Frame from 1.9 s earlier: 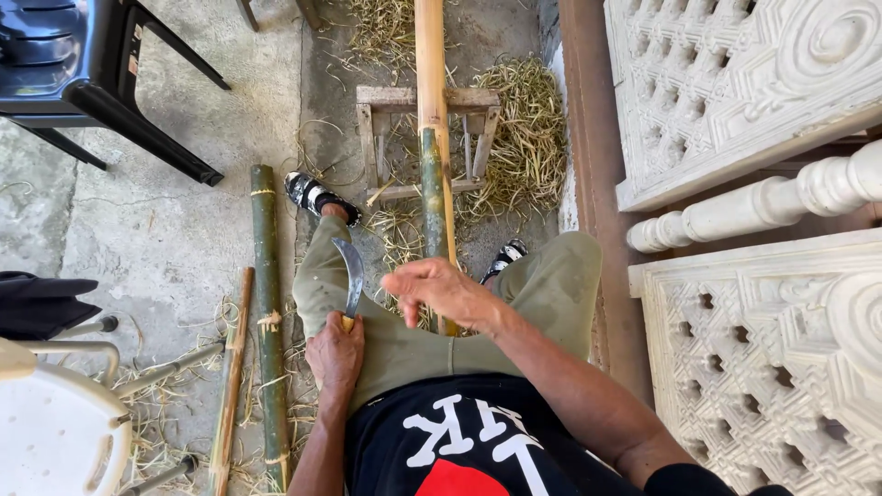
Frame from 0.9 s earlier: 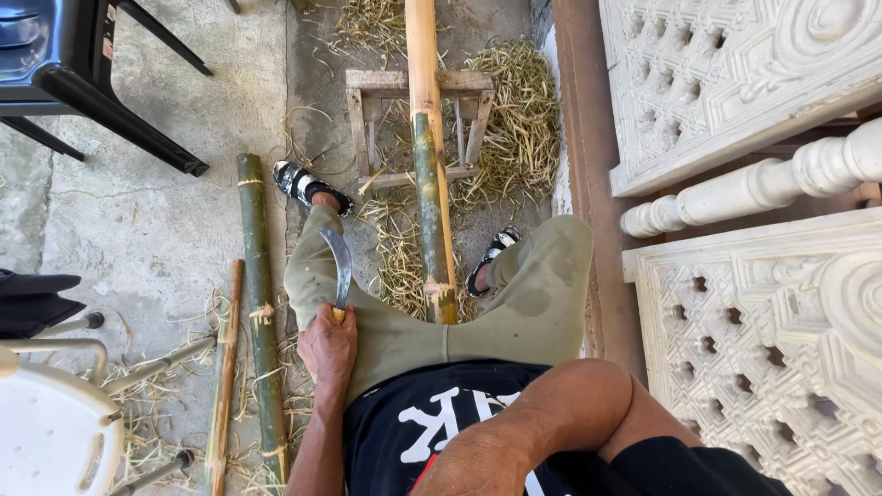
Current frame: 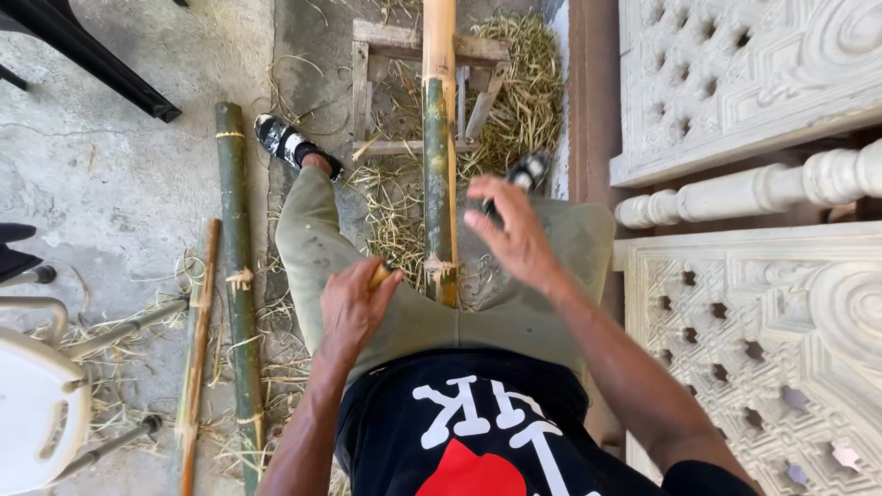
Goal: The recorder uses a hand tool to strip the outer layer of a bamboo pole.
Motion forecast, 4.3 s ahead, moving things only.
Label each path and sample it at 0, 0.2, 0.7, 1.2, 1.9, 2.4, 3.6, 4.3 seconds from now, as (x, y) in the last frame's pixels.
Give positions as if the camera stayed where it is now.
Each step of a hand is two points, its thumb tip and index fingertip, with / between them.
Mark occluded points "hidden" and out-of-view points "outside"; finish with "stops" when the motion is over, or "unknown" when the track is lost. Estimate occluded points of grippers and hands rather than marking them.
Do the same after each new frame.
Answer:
curved sickle with wooden handle: (382, 273) (432, 211) (437, 111) (440, 93) (425, 242) (438, 82) (432, 81) (426, 249)
left hand: (400, 276)/(382, 261) (418, 227)/(396, 231) (420, 113)/(405, 116) (425, 96)/(408, 100) (410, 247)/(393, 244) (423, 85)/(407, 83) (420, 84)/(403, 78) (413, 250)/(399, 242)
right hand: (469, 218)/(468, 202) (464, 194)/(464, 186) (463, 116)/(465, 122) (459, 94)/(467, 105) (452, 254)/(463, 267) (452, 88)/(461, 94) (448, 90)/(453, 95) (448, 259)/(453, 270)

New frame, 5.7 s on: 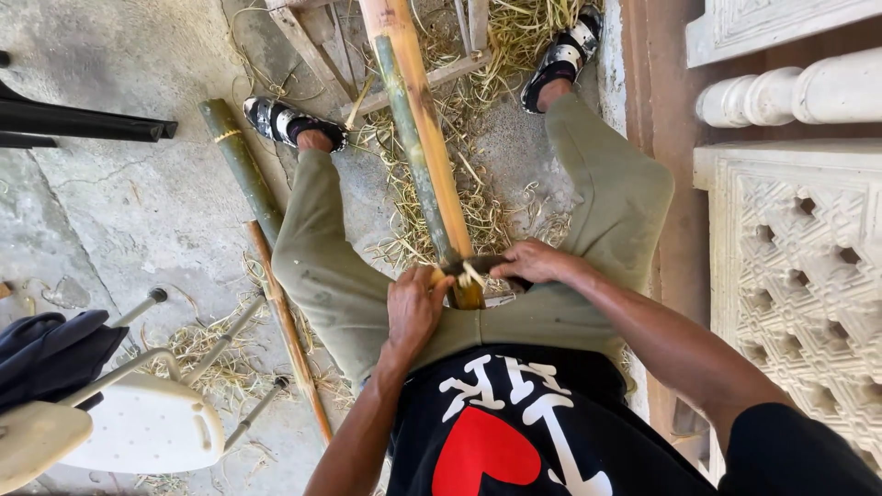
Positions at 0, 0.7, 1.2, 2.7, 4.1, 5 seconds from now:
curved sickle with wooden handle: (466, 266) (444, 185) (426, 153) (409, 114) (447, 222) (386, 13)
left hand: (452, 281)/(435, 273) (426, 204)/(407, 197) (409, 174)/(387, 163) (390, 128)/(371, 120) (434, 240)/(417, 228) (370, 38)/(347, 34)
right hand: (494, 275)/(507, 280) (473, 182)/(485, 187) (454, 152)/(471, 154) (432, 116)/(449, 118) (468, 225)/(496, 223) (414, 14)/(439, 1)

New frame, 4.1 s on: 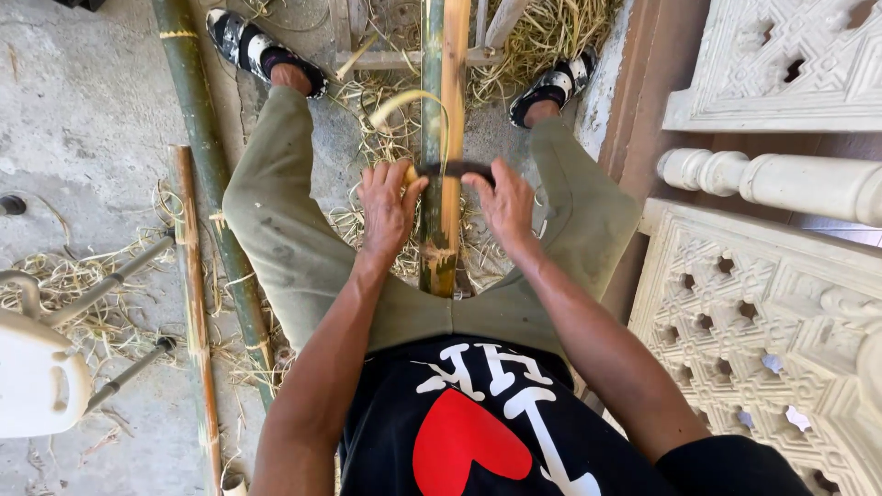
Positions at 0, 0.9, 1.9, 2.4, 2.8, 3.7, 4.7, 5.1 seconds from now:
curved sickle with wooden handle: (444, 169) outside (441, 227) (276, 120) (288, 107) (257, 123) (233, 144) (235, 157)
partly peeled thick bamboo pole: (442, 110) (442, 110) (442, 110) (433, 74) (433, 67) (441, 66) (436, 72) (439, 86)
left hand: (427, 182)/(411, 167) outside (403, 244)/(388, 233) (261, 198)/(230, 197) (268, 176)/(238, 174) (244, 204)/(217, 205) (224, 220)/(197, 226) (226, 238)/(200, 237)
right hand: (464, 178)/(488, 185) outside (492, 205)/(486, 206) (413, 166)/(450, 167) (414, 179)/(449, 161) (419, 175)/(436, 156) (436, 200)/(448, 180) (472, 189)/(468, 187)

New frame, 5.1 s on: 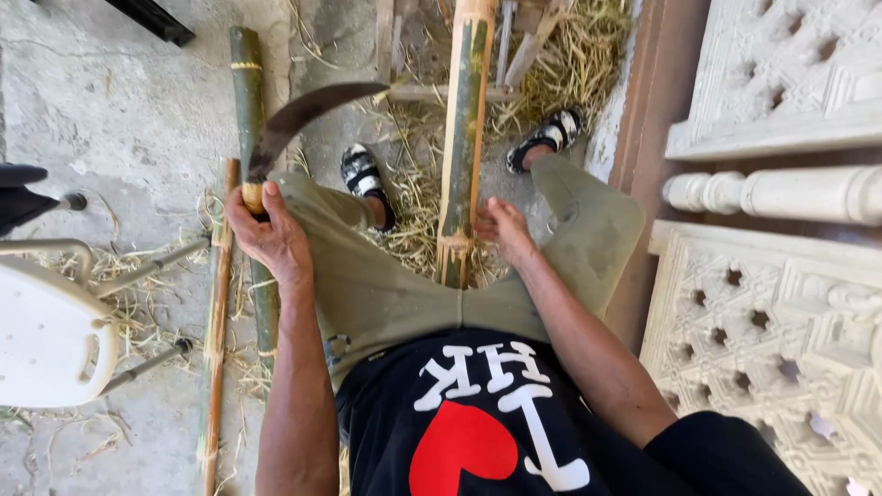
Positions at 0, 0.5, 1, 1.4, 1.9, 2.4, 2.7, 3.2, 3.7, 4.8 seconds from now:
curved sickle with wooden handle: (291, 118) (328, 129) (475, 147) (488, 2) (485, 0) (489, 2) (475, 47) (486, 22) (485, 41) (485, 32)
left hand: (270, 181)/(247, 186) (304, 183)/(279, 185) (459, 156)/(438, 150) (467, 8)/(452, 0) (470, 9)/(449, 1) (477, 10)/outside (461, 57)/(439, 63) (473, 20)/(454, 16) (470, 53)/(449, 49) (469, 37)/(450, 29)
right hand: (487, 200)/(484, 200) (571, 196)/(561, 210) (500, 148)/(504, 137) (509, 7)/(513, 13) outside/(515, 14) (506, 19)/(517, 28) (500, 51)/(510, 60) (508, 30)/(510, 38) (495, 47)/(509, 61) (496, 38)/(507, 51)

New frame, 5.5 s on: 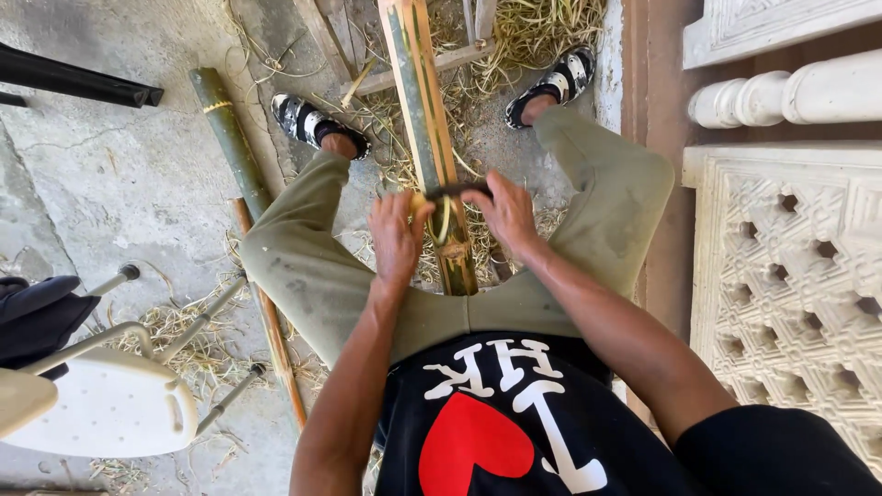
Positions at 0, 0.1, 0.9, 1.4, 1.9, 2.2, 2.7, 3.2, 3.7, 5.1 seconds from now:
curved sickle with wooden handle: (449, 190) (457, 240) outside (427, 98) (452, 244) (426, 129) outside (431, 124) (442, 194) (456, 252)
left hand: (432, 208)/(415, 199) (438, 248)/(421, 235) outside (410, 111)/(389, 100) (437, 249)/(419, 237) (411, 145)/(390, 139) outside (418, 139)/(394, 126) (427, 210)/(410, 198) (442, 267)/(427, 254)
right hand: (463, 194)/(488, 197) (473, 239)/(490, 244) outside (438, 103)/(457, 104) (467, 243)/(484, 242) (446, 130)/(451, 128) outside (449, 131)/(450, 126) (460, 200)/(479, 209) (471, 256)/(486, 258)

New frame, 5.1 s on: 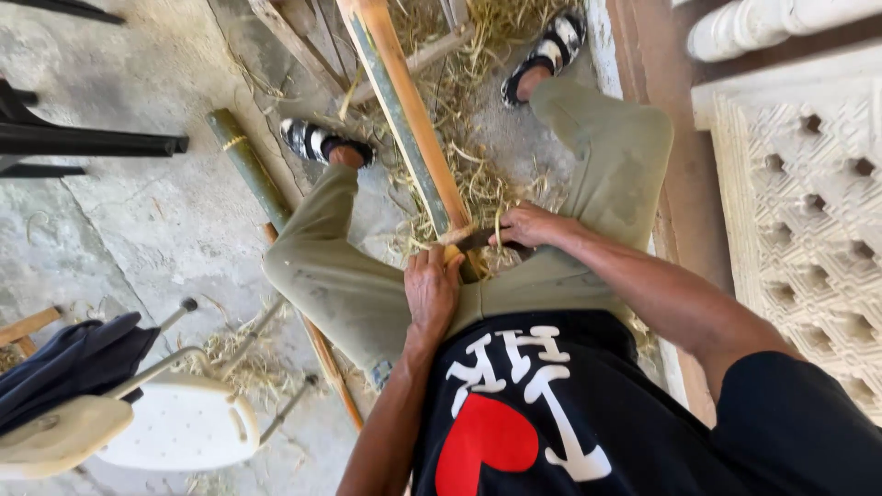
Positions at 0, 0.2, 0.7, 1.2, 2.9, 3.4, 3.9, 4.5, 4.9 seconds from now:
curved sickle with wooden handle: (474, 241) (451, 180) (460, 224) (458, 235) hidden (392, 48) (465, 208) (371, 7) hidden
left hand: (460, 258)/(443, 249) (437, 207)/(422, 199) (446, 242)/(429, 236) (439, 259)/(430, 251) unknown
right hand: (491, 243)/(508, 242) (464, 186)/(469, 185) (478, 216)/(485, 214) (480, 225)/(496, 227) unknown

